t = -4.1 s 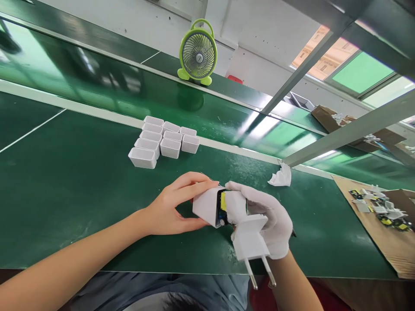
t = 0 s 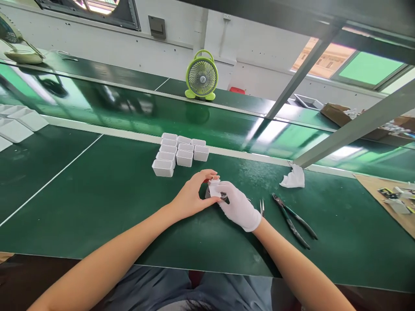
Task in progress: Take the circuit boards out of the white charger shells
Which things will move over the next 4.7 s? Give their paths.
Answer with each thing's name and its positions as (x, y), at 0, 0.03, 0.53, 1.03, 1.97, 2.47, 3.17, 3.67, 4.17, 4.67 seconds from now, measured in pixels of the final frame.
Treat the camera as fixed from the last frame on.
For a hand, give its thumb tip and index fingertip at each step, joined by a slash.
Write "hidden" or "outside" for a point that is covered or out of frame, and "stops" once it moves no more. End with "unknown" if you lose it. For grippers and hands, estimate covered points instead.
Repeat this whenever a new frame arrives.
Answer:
white charger shell: (216, 193) (215, 192) (207, 200) (216, 198) (223, 193) (206, 199) (227, 201) (225, 201) (224, 197) (208, 173)
circuit board with wired plug cap: (215, 186) (215, 186) (210, 193) (231, 195) (241, 194) (211, 192) (223, 183) (216, 200) (214, 198) (197, 173)
left hand: (221, 200)/(218, 176) (221, 201)/(218, 176) (178, 160)/(186, 156) (194, 172)/(199, 164) (192, 174)/(202, 162) (188, 171)/(198, 162) (226, 218)/(225, 184) (226, 217)/(221, 186) (221, 221)/(212, 187) (195, 186)/(190, 168)
right hand: (221, 196)/(215, 191) (220, 196)/(215, 190) (215, 204)/(212, 209) (218, 204)/(214, 207) (223, 201)/(214, 200) (213, 203)/(206, 198) (231, 197)/(220, 184) (224, 208)/(224, 195) (238, 200)/(246, 187) (232, 185)/(230, 188)

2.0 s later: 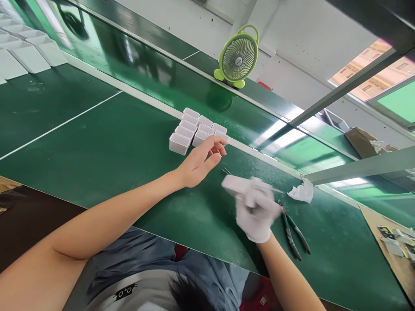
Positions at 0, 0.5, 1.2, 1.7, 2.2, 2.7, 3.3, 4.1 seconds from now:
white charger shell: (235, 186) (215, 187) (246, 195) (243, 195) (246, 190) (236, 161) (235, 166) (241, 176)
circuit board with wired plug cap: (254, 192) (221, 182) (245, 176) (233, 190) (235, 188) (225, 157) (225, 165) (230, 177)
long metal tweezers: (227, 172) (227, 172) (227, 172) (227, 172) (227, 172) (235, 177) (300, 190) (277, 211)
left hand: (218, 157)/(228, 148) (214, 153)/(224, 146) (240, 211)/(253, 177) (241, 210)/(244, 178) (241, 213)/(237, 176) (222, 170)/(218, 151) (231, 178)/(216, 161) (237, 202)/(230, 169)
right hand: (232, 193)/(224, 190) (221, 192)/(216, 186) (249, 192)/(238, 176) (236, 200)/(244, 188) (256, 196)/(270, 186) (241, 181)/(238, 183) (283, 188)/(282, 182) (263, 199)/(255, 194)

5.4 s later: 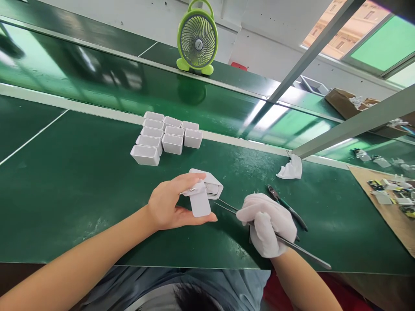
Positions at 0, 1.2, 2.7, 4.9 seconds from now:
white charger shell: (209, 184) (213, 187) (221, 207) (223, 97)
circuit board with wired plug cap: (200, 195) (204, 195) (205, 206) (233, 73)
long metal tweezers: (271, 232) (279, 217) (210, 204) (210, 204)
white charger shell: (145, 155) (145, 155) (145, 155) (193, 182)
left hand: (214, 222)/(207, 179) (218, 219)/(207, 180) (198, 258)/(201, 191) (196, 188)/(198, 166)
right hand: (259, 213)/(242, 223) (265, 197)/(248, 210) (213, 208)/(208, 207) (278, 128)/(282, 129)

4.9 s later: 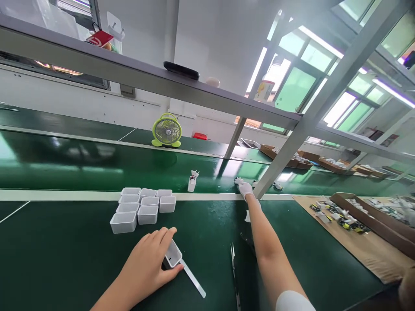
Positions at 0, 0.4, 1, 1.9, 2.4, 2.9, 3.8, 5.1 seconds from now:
white charger shell: (172, 254) (170, 246) (180, 246) (183, 281) (180, 290) (180, 291) (181, 294) (198, 242)
circuit board with wired plug cap: (239, 182) (234, 211) (209, 227) (212, 265) (207, 278) (205, 281) (207, 286) (217, 245)
left hand: (176, 261)/(176, 233) (177, 252)/(172, 232) (185, 262)/(181, 228) (179, 245)/(188, 264) (179, 250)/(187, 273) (180, 253)/(188, 274) (182, 254)/(189, 275) (180, 240)/(182, 242)
right hand: (235, 182)/(238, 182) (231, 193)/(234, 198) (210, 232)/(213, 228) (216, 300)/(211, 244) outside/(208, 256) outside/(204, 257) outside/(207, 258) (206, 249)/(206, 230)

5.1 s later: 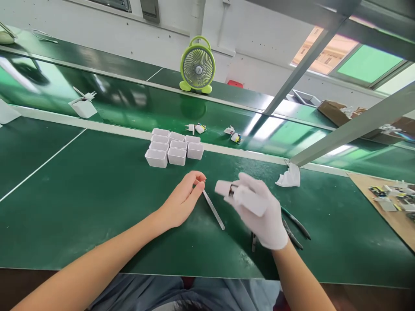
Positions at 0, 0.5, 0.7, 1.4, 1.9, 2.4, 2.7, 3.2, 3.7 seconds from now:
white charger shell: (224, 188) (231, 177) (231, 178) (230, 177) (230, 179) (234, 187) (234, 204) (233, 206) (233, 215)
circuit board with wired plug cap: (244, 196) (229, 169) (233, 172) (230, 170) (233, 173) (242, 169) (232, 184) (224, 207) (218, 222)
left hand: (205, 183)/(207, 185) (235, 178)/(223, 157) (236, 160)/(232, 158) (229, 180)/(231, 157) (208, 181)/(213, 168) (227, 213)/(231, 180) (236, 226)/(233, 188) (235, 237)/(231, 184) (226, 272)/(223, 207)
right hand: (231, 196)/(233, 180) (227, 182)/(231, 168) (226, 182)/(231, 166) (229, 181)/(227, 178) (235, 180)/(236, 177) (241, 186)/(236, 178) (241, 199)/(222, 188) (234, 209)/(229, 207) (230, 221)/(229, 212)

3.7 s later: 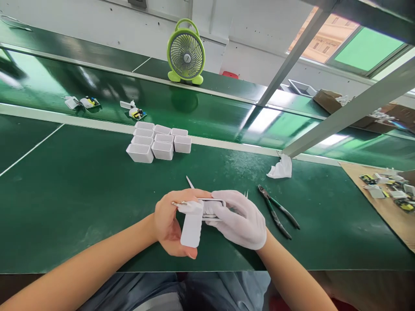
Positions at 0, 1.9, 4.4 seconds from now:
left hand: (198, 270)/(199, 203) (179, 293)/(195, 207) unknown
right hand: (211, 216)/(207, 208) (208, 215)/(198, 216) unknown

